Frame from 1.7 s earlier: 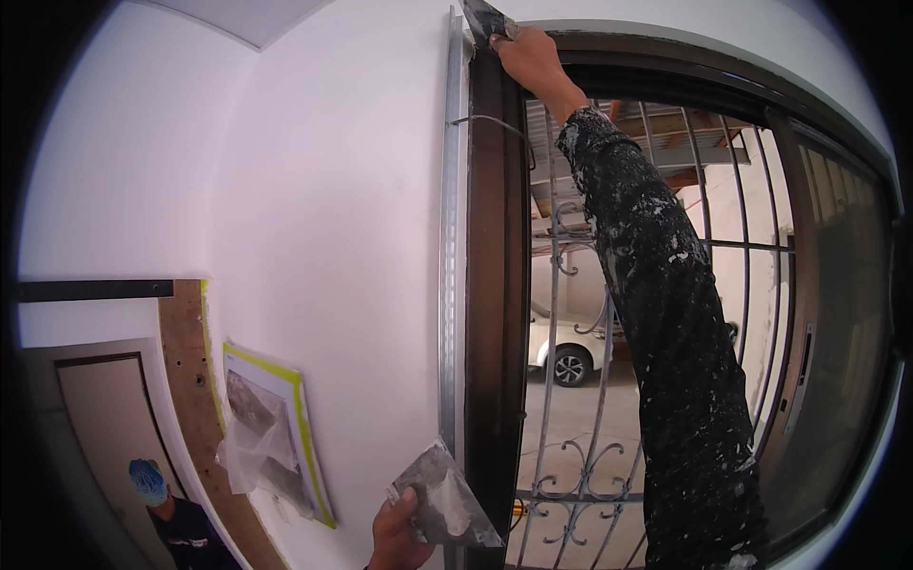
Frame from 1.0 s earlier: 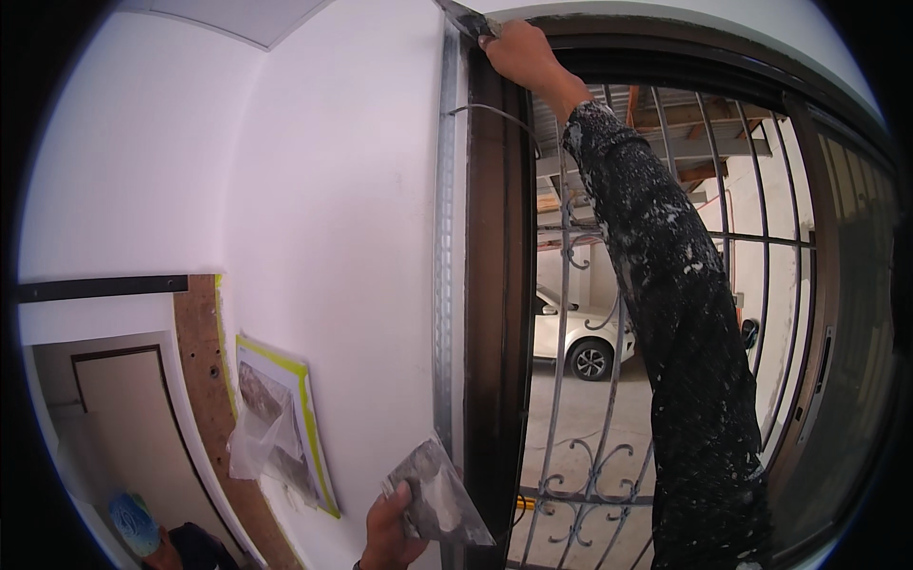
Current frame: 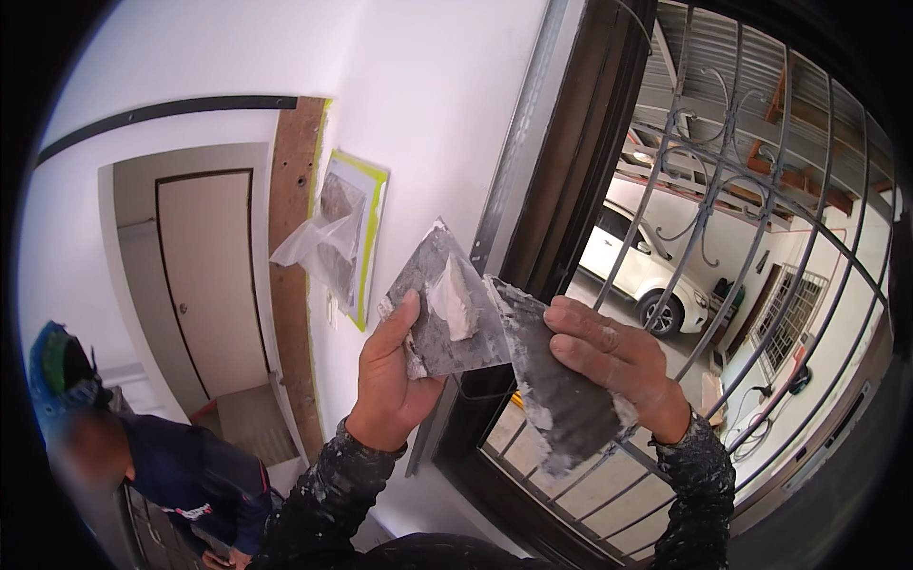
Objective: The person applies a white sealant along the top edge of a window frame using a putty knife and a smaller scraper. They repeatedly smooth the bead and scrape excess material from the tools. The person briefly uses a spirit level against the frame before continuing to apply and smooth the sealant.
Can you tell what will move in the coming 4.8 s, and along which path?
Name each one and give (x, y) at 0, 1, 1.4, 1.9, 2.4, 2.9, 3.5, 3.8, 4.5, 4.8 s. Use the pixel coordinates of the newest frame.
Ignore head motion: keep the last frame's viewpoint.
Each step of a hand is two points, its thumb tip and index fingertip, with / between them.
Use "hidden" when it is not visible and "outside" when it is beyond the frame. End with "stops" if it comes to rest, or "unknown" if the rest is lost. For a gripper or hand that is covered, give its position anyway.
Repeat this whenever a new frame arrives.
wide steel scraper with a blob of white putty: (447, 309) (437, 342) (416, 313) (434, 318) (447, 316) stops
dark steel putty knife with smeared edges: (559, 378) (552, 391) (537, 326) outside outside outside outside outside outside outside
left hand: (407, 293)/(435, 274) (413, 321)/(436, 295) (388, 295)/(411, 274) (407, 290)/(439, 289) (426, 290)/(458, 293) stops
right hand: (570, 382)/(545, 340) (589, 390)/(559, 378) (584, 326)/(551, 296) outside outside outside outside outside outside outside

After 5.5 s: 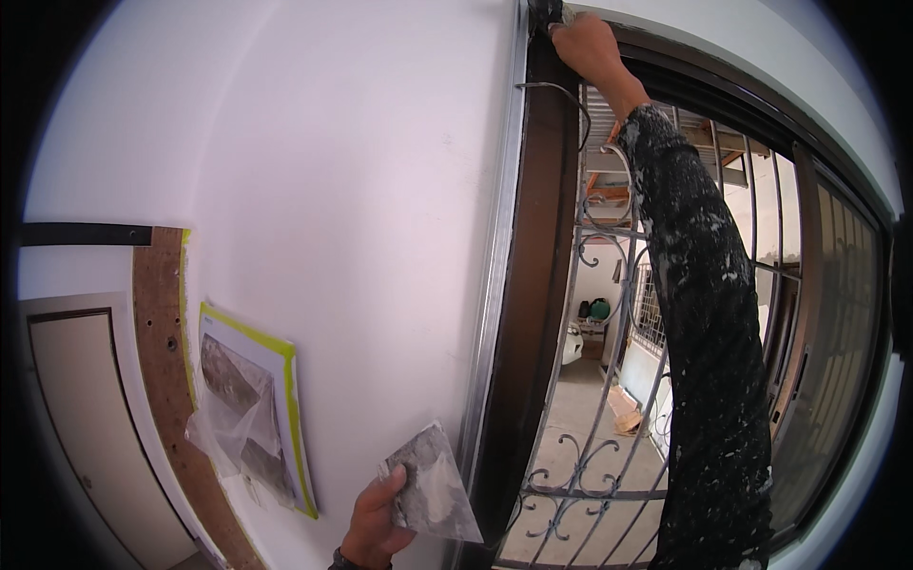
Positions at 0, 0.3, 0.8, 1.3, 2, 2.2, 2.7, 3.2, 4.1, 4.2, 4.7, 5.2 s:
wide steel scraper with a blob of white putty: (431, 486) (420, 485) (472, 461) (491, 488) (506, 487) (466, 485) (429, 461) (402, 465) (403, 480) (405, 484) (414, 483) (497, 406)
dark steel putty knife with smeared edges: (545, 14) (613, 34) (585, 487) (602, 445) (587, 484) (608, 407) (580, 27) (539, 25) (568, 7) (562, 11) (564, 34) (603, 399)
left hand: (398, 469)/(425, 455) (384, 467)/(410, 450) (447, 450)/(467, 427) (466, 486)/(453, 445) (488, 484)/(485, 461) (441, 481)/(432, 442) (404, 447)/(418, 420) (374, 447)/(397, 431) (374, 462)/(397, 440) (374, 466)/(398, 442) (387, 468)/(401, 440) (458, 392)/(480, 370)
right hand: (548, 20)/(570, 33) (616, 61)/(619, 68) (591, 469)/(585, 458) (623, 438)/(606, 428) (620, 482)/(596, 472) (634, 402)/(618, 396) (591, 9)/(589, 20) outside/(539, 4) (579, 23)/(597, 33) (568, 32)/(583, 42) (573, 61)/(582, 73) (605, 433)/(601, 381)

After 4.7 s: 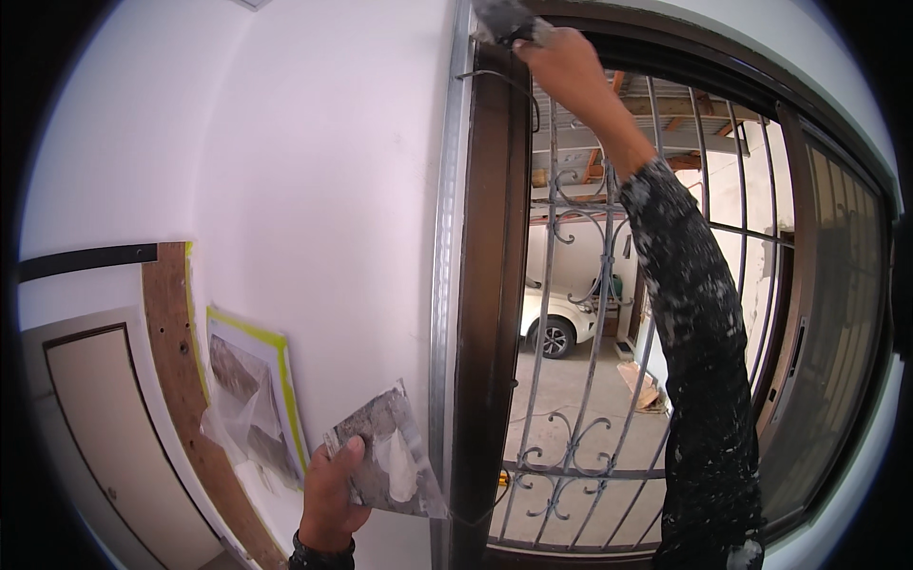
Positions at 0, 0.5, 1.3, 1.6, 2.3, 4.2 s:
wide steel scraper with a blob of white putty: (387, 456) (452, 382) (450, 436) (462, 443) (404, 405) (429, 388)
dark steel putty knife with smeared edges: (505, 19) (547, 374) (564, 416) (545, 417) (605, 191) outside
left hand: (359, 440)/(377, 417) (411, 369)/(437, 348) (438, 414)/(437, 392) (460, 411)/(464, 395) (372, 375)/(394, 362) (405, 364)/(430, 356)
right hand: (515, 44)/(530, 54) (556, 410)/(540, 356) (604, 408)/(567, 398) (586, 429)/(545, 422) (636, 252)/(610, 226) outside/(536, 4)

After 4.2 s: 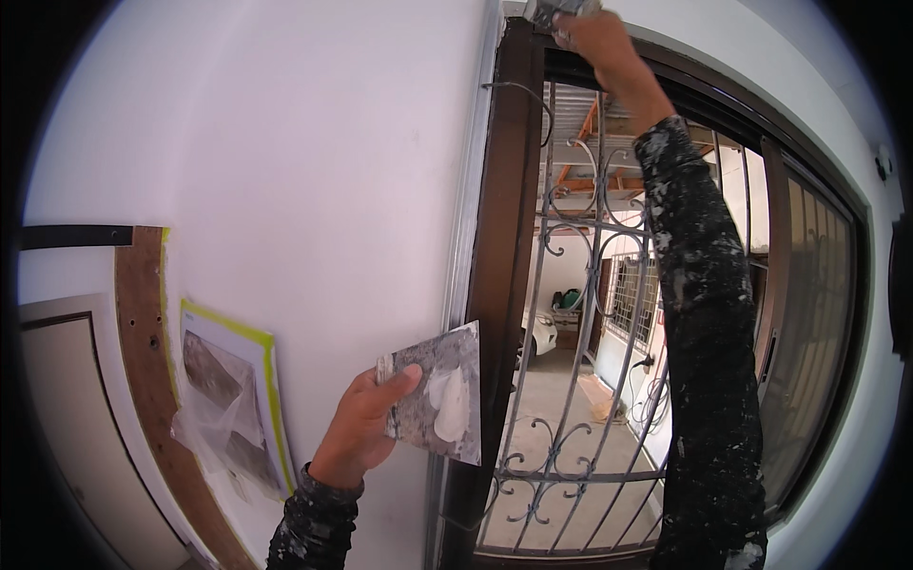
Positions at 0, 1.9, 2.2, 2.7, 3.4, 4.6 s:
wide steel scraper with a blob of white putty: (435, 392) (431, 399) (432, 393) (426, 398) (476, 407) (444, 402)
dark steel putty knife with smeared edges: (553, 13) (520, 37) (522, 35) (695, 170) (540, 378) (631, 104)
left hand: (413, 367)/(433, 360) (409, 375)/(423, 365) (408, 369)/(424, 363) (401, 370)/(419, 358) (449, 392)/(462, 370) (422, 375)/(435, 365)
right hand: (551, 14)/(557, 25) (523, 34)/(536, 40) (518, 46)/(530, 53) (663, 207)/(655, 196) (576, 391)/(557, 356) (641, 123)/(637, 128)

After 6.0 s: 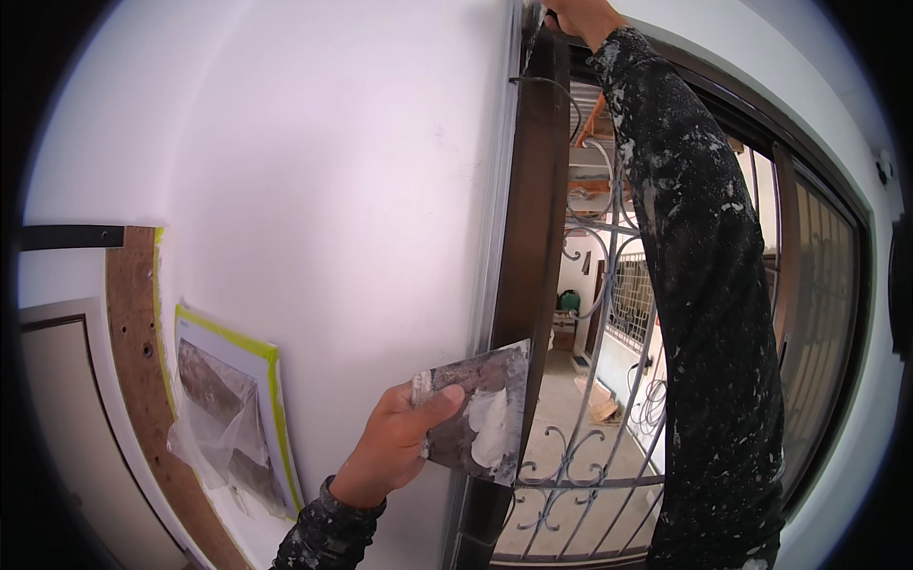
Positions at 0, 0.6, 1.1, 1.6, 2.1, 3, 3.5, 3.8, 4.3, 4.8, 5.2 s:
wide steel scraper with a blob of white putty: (476, 410) (473, 410) (466, 408) (463, 408) (462, 408) (466, 407) (466, 407) (466, 408) (495, 378) (502, 398) (474, 398)
dark steel putty knife with smeared edges: (534, 28) (576, 14) (539, 11) hidden hidden (526, 26) (537, 32) (560, 30) (636, 379) (571, 349) (628, 39)
left hand: (456, 390)/(475, 380) (453, 389)/(470, 377) (444, 388)/(457, 379) (437, 389)/(449, 378) (439, 390)/(450, 378) (443, 386)/(457, 380) (443, 385)/(458, 378) (442, 386)/(455, 377) (453, 359)/(474, 338) (461, 383)/(478, 348) (433, 383)/(453, 355)
right hand: outside/(546, 10) outside (548, 12)/(559, 11) (536, 6)/(548, 6) (538, 10)/(552, 9) (534, 31)/(551, 42) (542, 40)/(555, 52) (571, 45)/(576, 43) (626, 400)/(643, 347) (603, 363)/(589, 332) (627, 66)/(618, 73)

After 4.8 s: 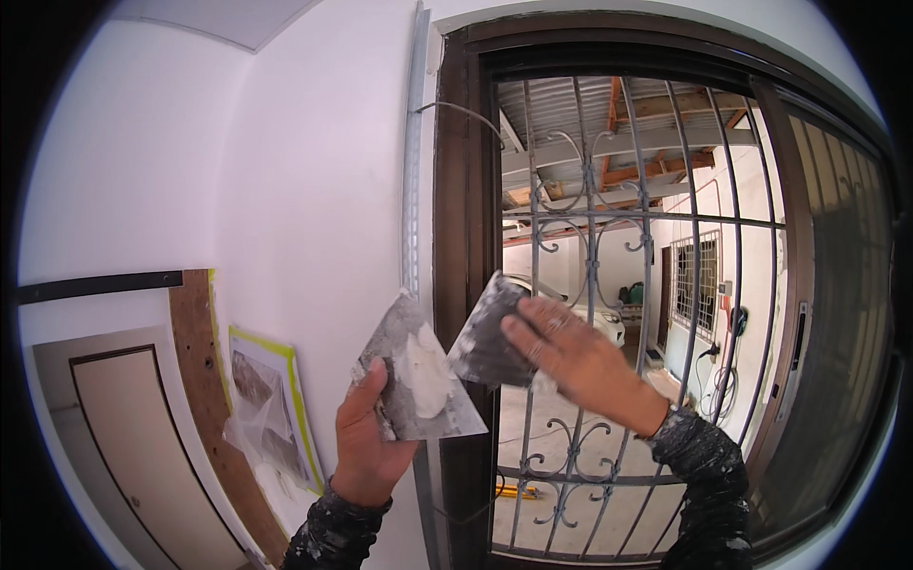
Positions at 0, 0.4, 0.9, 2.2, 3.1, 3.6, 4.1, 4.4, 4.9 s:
wide steel scraper with a blob of white putty: (417, 376) (413, 379) (422, 379) (419, 379) (423, 382) (415, 391) (432, 393) (424, 401) (430, 413)
dark steel putty knife with smeared edges: (499, 338) (514, 29) (464, 28) (469, 41) (517, 32) (532, 366) (524, 450) (550, 410) (538, 443)
left hand: (372, 360)/(399, 337) (374, 365)/(399, 345) (388, 366)/(414, 348) (389, 364)/(418, 345) (391, 365)/(419, 349) (380, 373)/(406, 354) (406, 382)/(430, 367) (387, 384)/(404, 363) (407, 390)/(418, 378)
right hand: (543, 351)/(511, 320) (517, 57)/(523, 65) (472, 27)/(488, 31) (479, 43)/(493, 45) (519, 60)/(527, 69) (537, 392)/(528, 340) (544, 427)/(522, 410) (571, 405)/(550, 389) (567, 433)/(542, 430)

